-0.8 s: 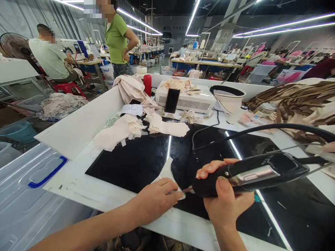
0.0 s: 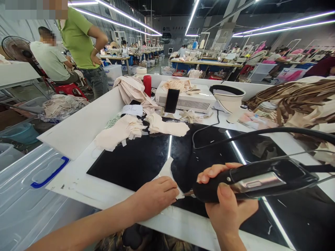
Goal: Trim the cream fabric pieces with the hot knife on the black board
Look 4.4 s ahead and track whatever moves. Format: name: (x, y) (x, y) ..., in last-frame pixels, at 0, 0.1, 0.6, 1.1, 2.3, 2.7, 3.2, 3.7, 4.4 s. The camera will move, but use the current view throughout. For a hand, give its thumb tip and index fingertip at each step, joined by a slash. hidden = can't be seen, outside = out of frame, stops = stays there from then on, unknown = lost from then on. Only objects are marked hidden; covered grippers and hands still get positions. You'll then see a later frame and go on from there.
black corded hot knife: (254, 181) (254, 180) (249, 179) (240, 172) (232, 166) (231, 165) (224, 162) (215, 157) (216, 160)
cream fabric piece: (167, 178) (167, 178) (167, 179) (166, 179) (160, 194) (155, 196) (155, 196) (153, 196) (150, 195)
left hand: (177, 199)/(179, 197) (176, 199)/(179, 197) (170, 197)/(179, 197) (171, 197)/(180, 197) (170, 188)/(173, 186) (166, 188)/(169, 186) (164, 190)/(168, 188) (164, 190)/(168, 187) (161, 176)/(167, 179)
right hand: (216, 177)/(227, 167) (215, 177)/(226, 167) (214, 177)/(225, 166) (208, 171)/(218, 162) (200, 166)/(211, 158) (200, 167)/(210, 159) (196, 163)/(207, 155) (190, 157)/(201, 150) (189, 161)/(200, 153)

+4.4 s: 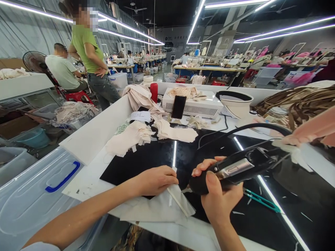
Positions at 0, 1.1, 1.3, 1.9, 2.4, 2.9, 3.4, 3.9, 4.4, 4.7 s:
black corded hot knife: (234, 167) (233, 173) (232, 174) (226, 167) (224, 167) (225, 167) (224, 167) (225, 168) (218, 164) (217, 160)
cream fabric piece: (162, 203) (164, 207) (164, 208) stops
left hand: (172, 183)/(178, 186) (164, 194)/(169, 198) (164, 197)/(170, 198) (164, 199)/(171, 198) (167, 198)/(173, 196) (170, 197)/(171, 196) (168, 198)/(173, 196) (166, 196)/(172, 197) stops
right hand: (205, 168)/(216, 160) (200, 173)/(213, 165) (201, 175)/(212, 165) (199, 166)/(208, 158) (197, 168)/(206, 159) (196, 168)/(206, 159) (195, 168)/(206, 160) (197, 168)/(207, 160) (192, 165)/(202, 158) (192, 161)/(202, 155)

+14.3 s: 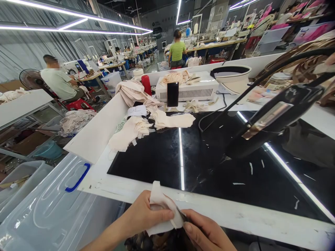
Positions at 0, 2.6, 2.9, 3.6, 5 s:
cream fabric piece: (163, 211) hidden (157, 168) (171, 118) (173, 121)
left hand: (176, 215)/(178, 216) (140, 161)/(146, 163) (156, 163)/(160, 163) (159, 112)/(160, 113) (136, 125)/(134, 122)

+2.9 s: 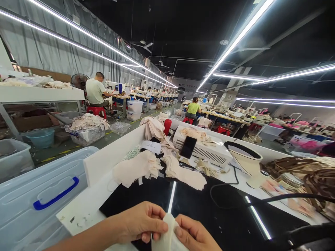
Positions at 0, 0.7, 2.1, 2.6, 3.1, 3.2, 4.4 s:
cream fabric piece: (169, 236) (186, 170) (186, 174) stops
cream fabric piece: (135, 167) (135, 167) (135, 167) (137, 169) (161, 195) (169, 217) outside
left hand: (173, 229)/(169, 228) (177, 159)/(177, 160) (149, 159)/(148, 154) (142, 162)/(141, 157) (155, 199)/(153, 201) (159, 219)/(155, 223) outside
right hand: (174, 228)/(170, 241) (207, 175)/(201, 169) (193, 207)/(180, 198) unknown

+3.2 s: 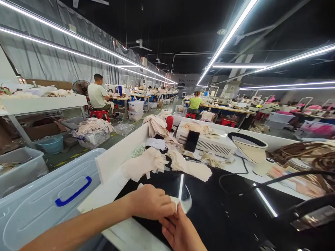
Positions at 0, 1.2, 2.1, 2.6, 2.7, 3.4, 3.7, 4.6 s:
black corded hot knife: (309, 218) (309, 218) (309, 218) (309, 218) (309, 218) (292, 213) (283, 210) (277, 207)
cream fabric piece: (177, 203) (189, 242) (204, 238) (193, 241) (192, 240) (188, 238) (184, 236) (183, 234)
left hand: (168, 207)/(165, 211) (201, 229)/(194, 234) (200, 214)/(202, 219) (209, 250)/outside outside outside outside (213, 250)/outside
right hand: (176, 202)/(163, 205) (201, 250)/(194, 217) outside outside outside/(291, 243) (260, 206)/(275, 195) (260, 206)/(265, 194) (256, 207)/(259, 195)

